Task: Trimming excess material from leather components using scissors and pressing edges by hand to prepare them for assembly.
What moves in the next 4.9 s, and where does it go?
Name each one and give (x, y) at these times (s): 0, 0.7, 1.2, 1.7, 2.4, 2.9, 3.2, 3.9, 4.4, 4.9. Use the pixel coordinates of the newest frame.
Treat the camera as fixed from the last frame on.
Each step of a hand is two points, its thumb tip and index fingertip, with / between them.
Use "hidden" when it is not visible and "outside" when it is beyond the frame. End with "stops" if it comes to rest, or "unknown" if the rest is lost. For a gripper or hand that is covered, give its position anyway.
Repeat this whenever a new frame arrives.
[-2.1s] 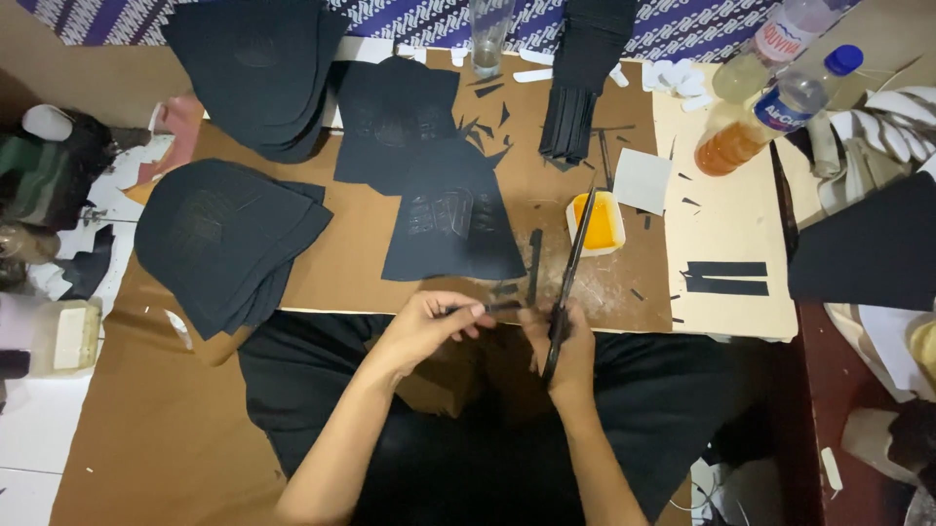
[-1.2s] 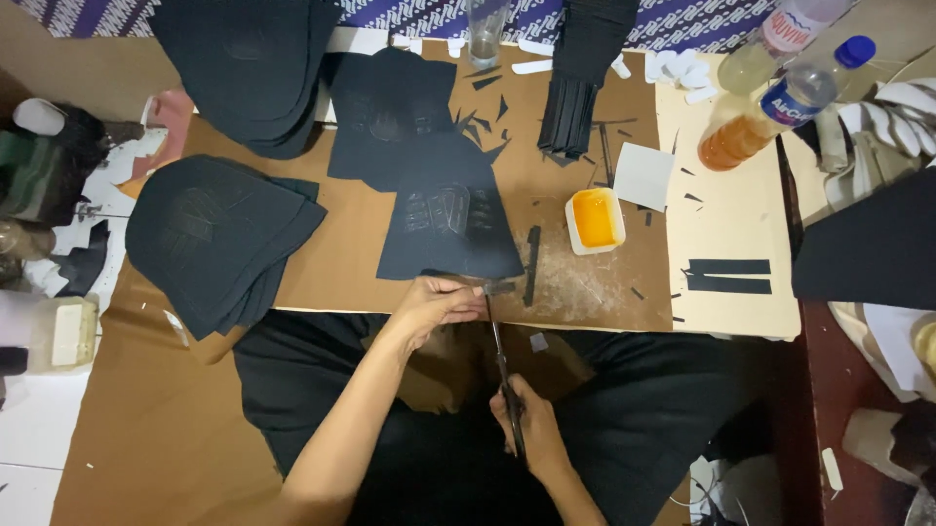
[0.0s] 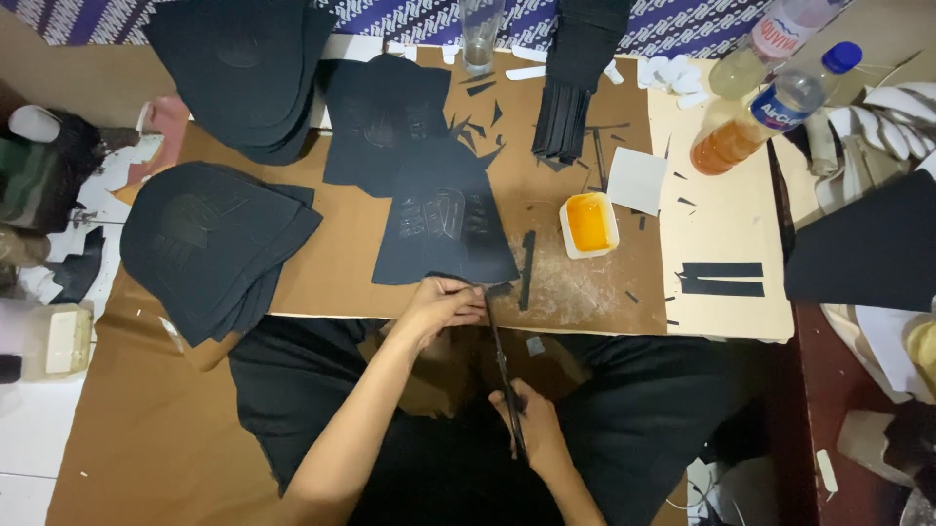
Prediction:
large black scissors: (502, 362) (549, 307) (549, 296) (506, 365) (497, 361) (500, 357) (502, 358) (518, 367) (644, 272) (635, 263)
small black leather strip: (477, 294) (484, 343) (474, 321) (462, 293) (460, 297) (462, 297) (462, 297) (427, 289) (455, 301) (457, 309)
left hand: (485, 289)/(487, 298) (483, 339)/(492, 353) (461, 310)/(473, 318) (451, 290)/(458, 297) (466, 292)/(467, 300) (462, 292)/(466, 299) (462, 291)/(466, 299) (412, 286)/(437, 294) (439, 305)/(460, 299) (447, 311)/(465, 306)
right hand: (488, 391)/(501, 410) (499, 326)/(528, 327) (499, 317)/(524, 316) (498, 397)/(493, 404) (492, 389)/(504, 406) (497, 389)/(507, 404) (496, 385)/(507, 402) (507, 397)/(514, 373) (631, 306)/(665, 299) (629, 301)/(661, 298)

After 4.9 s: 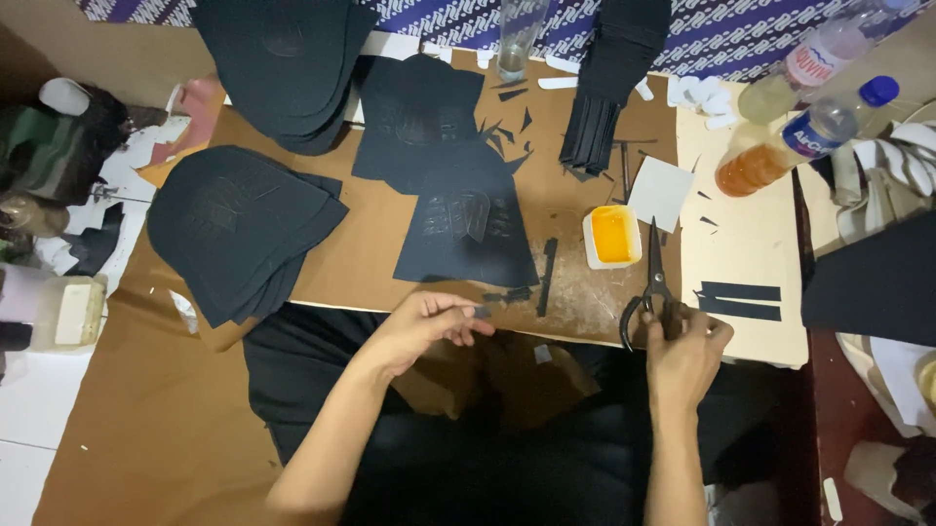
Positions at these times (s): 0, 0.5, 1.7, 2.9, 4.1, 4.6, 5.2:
black arched leather panel: (467, 219) (467, 219) (466, 206) (403, 283) stops
small black leather strip: (481, 313) (501, 332) (494, 303) (440, 275) (437, 273) stops
left hand: (472, 313)/(488, 310) (497, 326)/(502, 330) (441, 191)/(412, 170) (426, 300)/(427, 280) stops
right hand: (648, 318)/(681, 317) (509, 333)/(514, 319) (498, 315)/(507, 306) (448, 271)/(463, 264) stops

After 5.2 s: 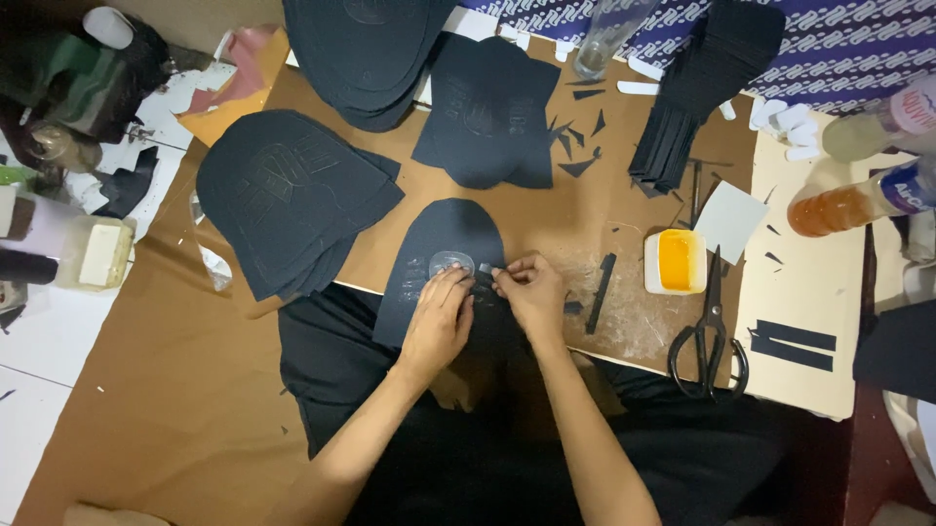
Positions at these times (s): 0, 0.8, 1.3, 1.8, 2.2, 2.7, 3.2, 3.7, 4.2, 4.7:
right hand: (495, 272)/(507, 270) (494, 274)/(508, 272) (496, 273)/(509, 271) (491, 276)/(503, 275) (497, 276)/(509, 277) (498, 270)/(512, 270) (518, 255)/(532, 258) (486, 264)/(508, 268) (483, 269)/(505, 271) (509, 253)/(529, 255)

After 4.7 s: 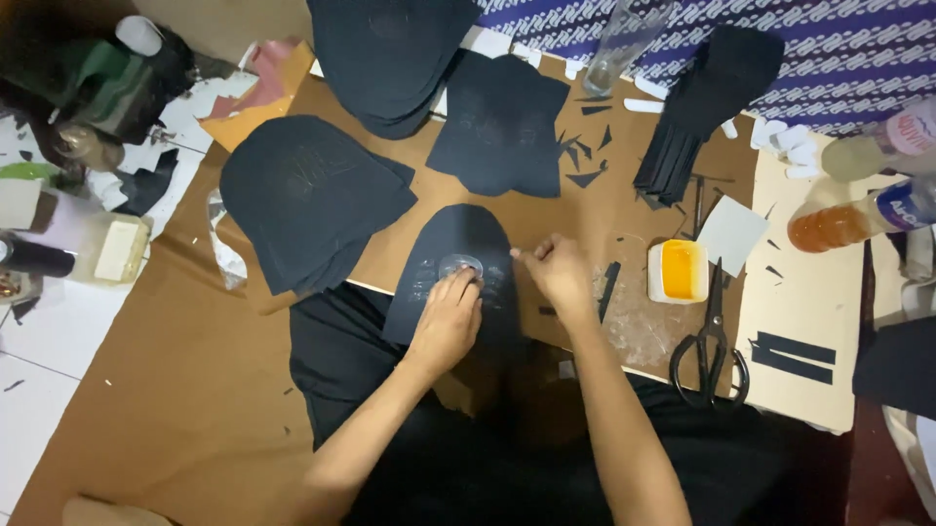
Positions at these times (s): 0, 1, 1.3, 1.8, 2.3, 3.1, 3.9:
small black leather piece: hidden (549, 311) (550, 311) (551, 295) (499, 320) (496, 287) (493, 284)
left hand: (479, 301)/(482, 284) (483, 310)/(498, 279) (479, 307)/(500, 277) (476, 311)/(485, 294) (497, 326)/(497, 316) (477, 304)/(482, 298) (477, 305)/(486, 292)
right hand: (517, 258)/(536, 261) (579, 305)/(578, 292) (552, 321)/(554, 305) (549, 302)/(543, 295) (503, 325)/(506, 316) (506, 291)/(517, 287) (503, 290)/(513, 287)

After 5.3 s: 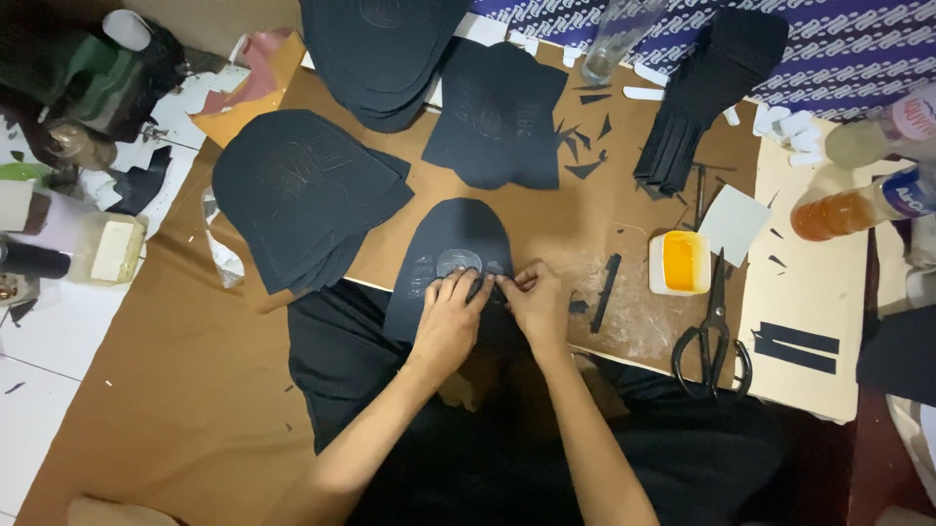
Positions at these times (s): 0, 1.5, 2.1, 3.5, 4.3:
small black leather piece: (579, 304) (575, 304) (591, 276) (496, 275) (497, 277)
right hand: (502, 277)/(516, 282) (580, 313)/(580, 298) (589, 292)/(604, 273) (505, 279)/(520, 271) (507, 283)/(519, 276)

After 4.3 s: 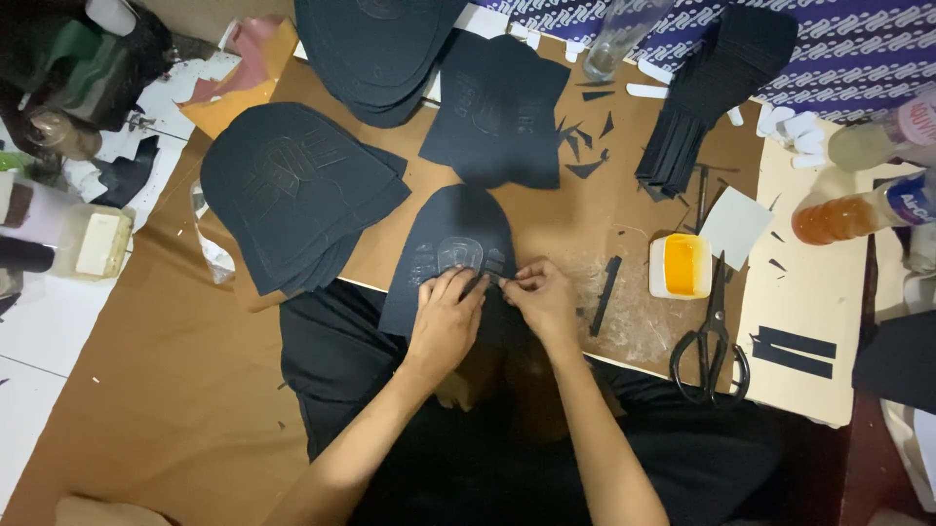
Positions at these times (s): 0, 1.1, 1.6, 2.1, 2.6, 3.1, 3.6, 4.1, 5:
small black leather piece: hidden hidden hidden (569, 314) (563, 302) (499, 301) (494, 291) stops
left hand: (481, 299)/(488, 281) (486, 306)/(490, 278) (488, 308)/(492, 280) (480, 303)/(491, 275) (477, 318)/(482, 303) (469, 306)/(474, 296) (467, 305)/(475, 296) (467, 312)/(483, 289) (471, 320)/(486, 290)
right hand: (505, 284)/(516, 277) (504, 277)/(522, 280) (509, 280)/(525, 281) (570, 321)/(566, 311) (553, 310)/(556, 299) (504, 307)/(507, 295) (505, 296)/(507, 290) (504, 295)/(507, 289) (504, 291)/(516, 301)

